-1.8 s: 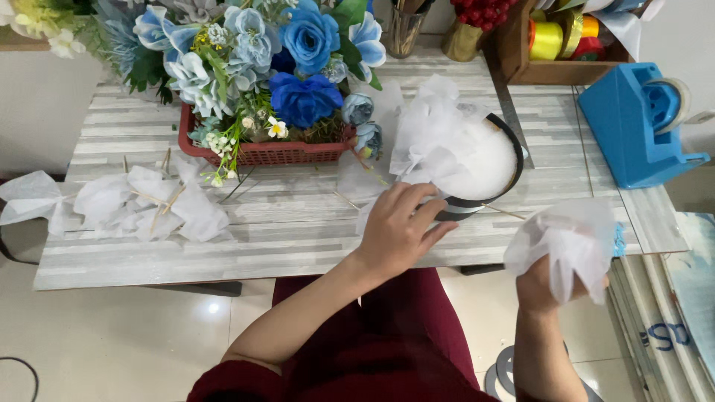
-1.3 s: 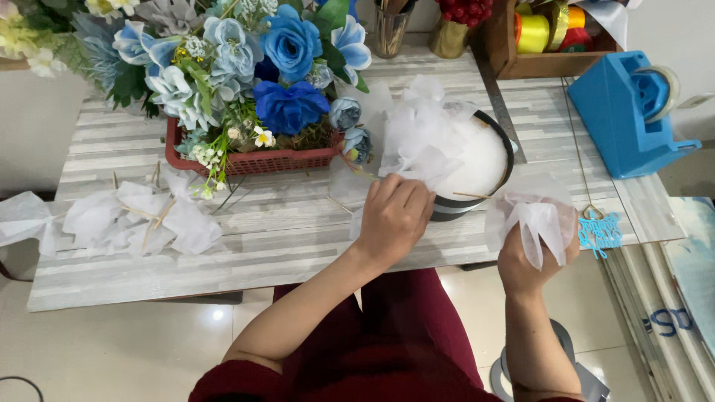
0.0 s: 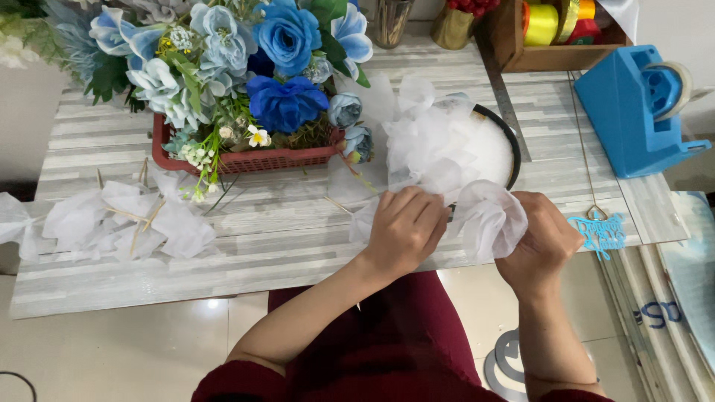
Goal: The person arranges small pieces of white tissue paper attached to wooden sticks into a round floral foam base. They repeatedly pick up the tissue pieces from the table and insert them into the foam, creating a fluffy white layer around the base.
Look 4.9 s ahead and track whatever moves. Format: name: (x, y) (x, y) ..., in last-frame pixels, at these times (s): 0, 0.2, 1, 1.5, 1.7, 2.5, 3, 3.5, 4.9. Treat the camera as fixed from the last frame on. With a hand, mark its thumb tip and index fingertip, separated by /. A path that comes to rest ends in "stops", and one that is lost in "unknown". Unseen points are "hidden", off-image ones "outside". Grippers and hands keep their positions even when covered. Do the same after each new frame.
white tissue piece on a stick: (489, 219) (494, 216) (467, 219) (467, 217) (471, 215) (482, 221) (483, 218) (475, 204) (467, 212)
right hand: (489, 198)/(504, 218) (496, 196)/(508, 216) (470, 200)/(481, 218) (478, 199)/(482, 213) (486, 200)/(489, 216) (479, 212)/(496, 230) (482, 217)/(494, 220) (506, 233)/(524, 210) (459, 216)/(467, 216)

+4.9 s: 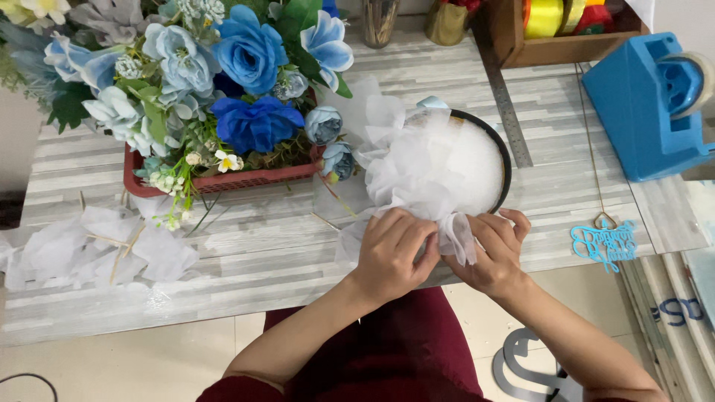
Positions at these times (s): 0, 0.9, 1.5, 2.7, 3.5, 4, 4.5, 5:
round black box with white foam: (452, 168) (449, 173) (449, 173) (449, 173) (461, 179) (456, 170) (452, 172) (464, 167)
white tissue piece on a stick: (168, 252) (168, 252) (168, 252) (168, 252) (168, 252) (163, 251) (162, 272) (374, 306)
left hand: (434, 230)/(439, 231) (456, 270)/(442, 231) (439, 241)/(446, 237) (422, 265)/(355, 201) (66, 323)/(51, 315) (192, 258)/(151, 257) (158, 305)/(160, 286) (340, 312)/(355, 325)
right hand: (448, 235)/(458, 235) (460, 239)/(463, 237) (450, 227)/(446, 217) (539, 214)/(553, 152) (482, 213)/(489, 202) (473, 211)/(489, 191) (459, 221)/(488, 194) (395, 330)/(392, 276)

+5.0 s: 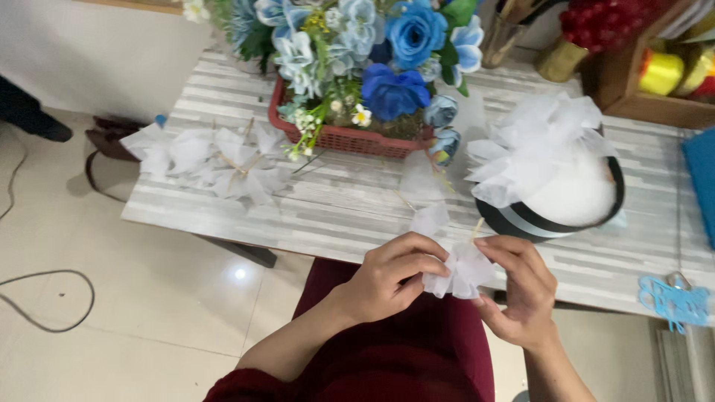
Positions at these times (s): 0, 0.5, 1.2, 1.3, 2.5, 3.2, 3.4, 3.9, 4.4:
round black box with white foam: (550, 184) (550, 184) (550, 184) (550, 184) (556, 188) (561, 190) stops
white tissue piece on a stick: (460, 268) (519, 260) (524, 250) (521, 253) (591, 211) (584, 217) (584, 218) (580, 217) (574, 221)
left hand: (426, 266)/(445, 275) (487, 268)/(506, 248) (491, 245)/(501, 254) (490, 244)/(500, 253) (511, 214)/(504, 186) (492, 222)/(500, 180) (492, 222)/(503, 181) (488, 221)/(501, 182) (492, 214)/(503, 181)
right hand: (476, 293)/(482, 248) (500, 282)/(510, 274) (511, 269)/(556, 255) (512, 269)/(535, 261) (587, 203)/(594, 211) (583, 216)/(586, 220) (581, 217)/(580, 219) (582, 218)/(579, 222) (576, 220)/(572, 224)

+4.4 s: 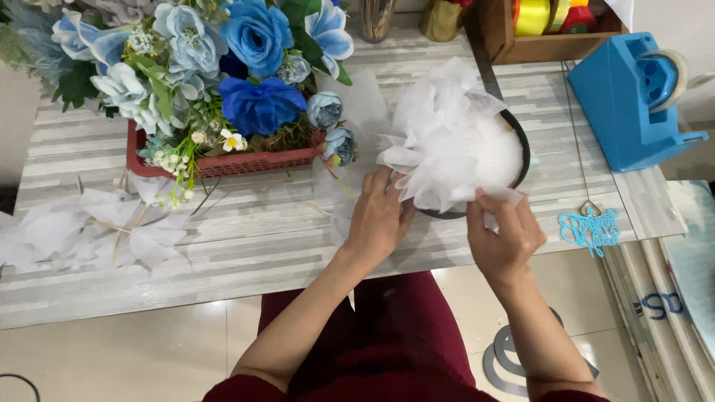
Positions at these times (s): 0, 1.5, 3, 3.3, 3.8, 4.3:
white tissue piece on a stick: (478, 192) (463, 195) (459, 190) (466, 189) (459, 191) (453, 187)
left hand: (408, 201)/(408, 165) (408, 203)/(413, 166) (430, 196)/(417, 205) (447, 220)/(440, 223) (437, 199)/(431, 204) (448, 214)/(442, 213)
right hand: (480, 189)/(477, 196) (470, 191)/(467, 200) (494, 198)/(470, 195) (486, 203)/(473, 175) (475, 193)/(469, 189) (463, 198)/(439, 190)

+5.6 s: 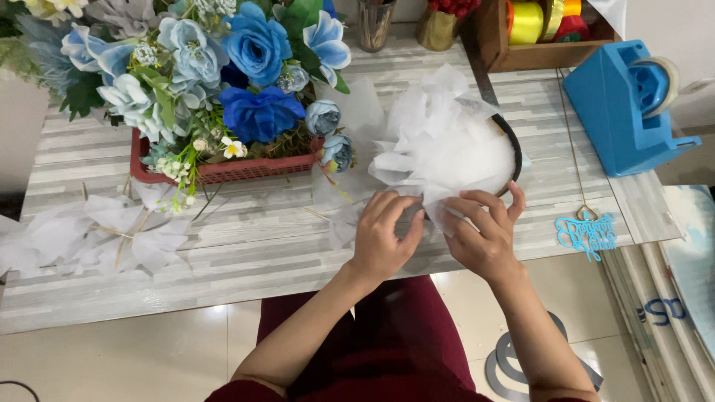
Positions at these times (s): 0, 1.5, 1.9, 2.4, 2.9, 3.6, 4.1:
left hand: (419, 211)/(420, 202) (443, 216)/(436, 226) (450, 222)/(444, 228) (456, 227)/(444, 237) (453, 248)/(444, 252) (435, 207)/(441, 180) (328, 254)/(334, 249)
right hand: (447, 210)/(444, 221) (451, 180)/(454, 177) (436, 179)/(428, 181) (448, 180)/(447, 179) (480, 164)/(475, 140) (455, 214)/(454, 221) (540, 198)/(536, 180)

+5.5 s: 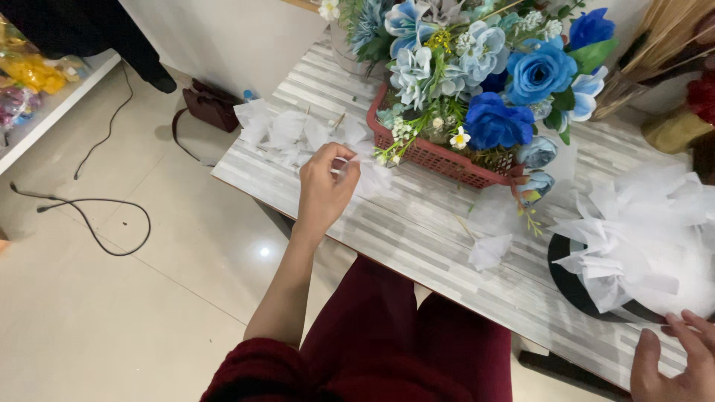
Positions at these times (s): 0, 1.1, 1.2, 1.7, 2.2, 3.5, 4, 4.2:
round black box with white foam: (637, 259) (637, 259) (637, 259) (645, 261) (645, 263) (647, 269) stops
white tissue piece on a stick: (366, 175) outside outside outside (697, 322) (661, 307) (654, 302) (647, 300)
left hand: (354, 163)/(354, 164) (626, 329)/(633, 307) (615, 294)/(634, 292) (638, 293)/(627, 293) (640, 292)/(628, 292) (634, 285)/(619, 289) (624, 280)/(614, 285) (625, 281)/(620, 286)
right hand: (650, 328)/(672, 318) outside outside outside (684, 310)/(690, 324) (658, 306)/(655, 311) (640, 305)/(639, 312) (632, 303)/(631, 308)

